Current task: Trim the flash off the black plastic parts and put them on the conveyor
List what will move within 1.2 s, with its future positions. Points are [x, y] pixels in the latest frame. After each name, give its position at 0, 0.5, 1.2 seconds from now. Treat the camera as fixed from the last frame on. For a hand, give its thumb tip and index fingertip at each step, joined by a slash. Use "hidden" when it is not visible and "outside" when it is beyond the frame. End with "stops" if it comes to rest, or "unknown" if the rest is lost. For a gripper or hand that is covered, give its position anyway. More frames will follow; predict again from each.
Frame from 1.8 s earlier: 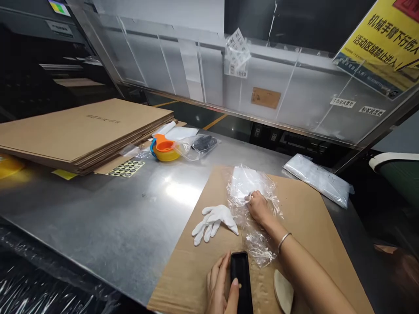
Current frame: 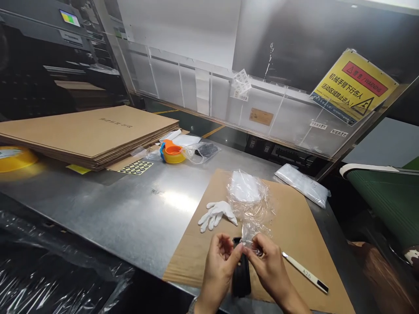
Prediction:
small clear plastic film: [249, 241] [235, 250] [217, 244]
left hand: [245, 248]/[238, 241] [232, 248]/[233, 263] [206, 246]/[215, 237]
right hand: [246, 250]/[254, 258] [243, 245]/[249, 254] [247, 267]/[249, 274]

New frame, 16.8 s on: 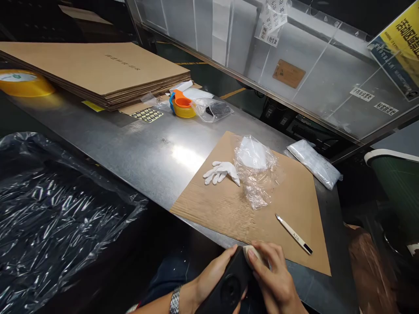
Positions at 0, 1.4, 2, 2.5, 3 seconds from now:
black rectangular plastic part: [230, 284] [228, 242] [227, 257] [229, 275] [227, 279]
beige wedge-shaped sponge: [251, 256] [265, 259] [266, 224] stops
left hand: [235, 240]/[245, 295] [228, 216]/[234, 221] [242, 249]/[240, 252] [234, 243]/[243, 261] [236, 249]/[240, 270]
right hand: [256, 273]/[245, 253] [260, 266]/[260, 252] [288, 227]/[287, 223] [255, 256]/[250, 251] [247, 266]/[246, 266]

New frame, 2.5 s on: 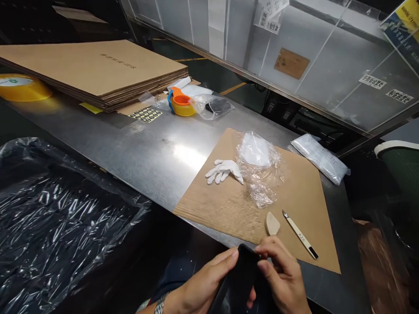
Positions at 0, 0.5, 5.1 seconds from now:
black rectangular plastic part: [236, 281] [233, 286] [195, 238]
left hand: [239, 247]/[250, 265] [241, 254]/[247, 276] [175, 238]/[174, 205]
right hand: [263, 261]/[257, 255] [255, 272]/[254, 272] unknown

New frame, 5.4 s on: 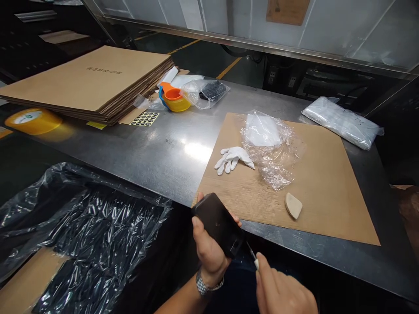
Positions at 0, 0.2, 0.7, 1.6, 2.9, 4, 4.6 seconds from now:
black rectangular plastic part: [219, 225] [225, 224] [229, 227] [232, 227] [242, 228] hidden [254, 248]
cream-handled trimming knife: hidden [267, 259] [261, 266] [263, 264] [292, 253] [273, 256] [315, 206]
left hand: [197, 214]/[201, 192] [208, 204]/[220, 190] [212, 206]/[222, 189] [221, 203]/[228, 193] [232, 203]/[241, 193] unknown

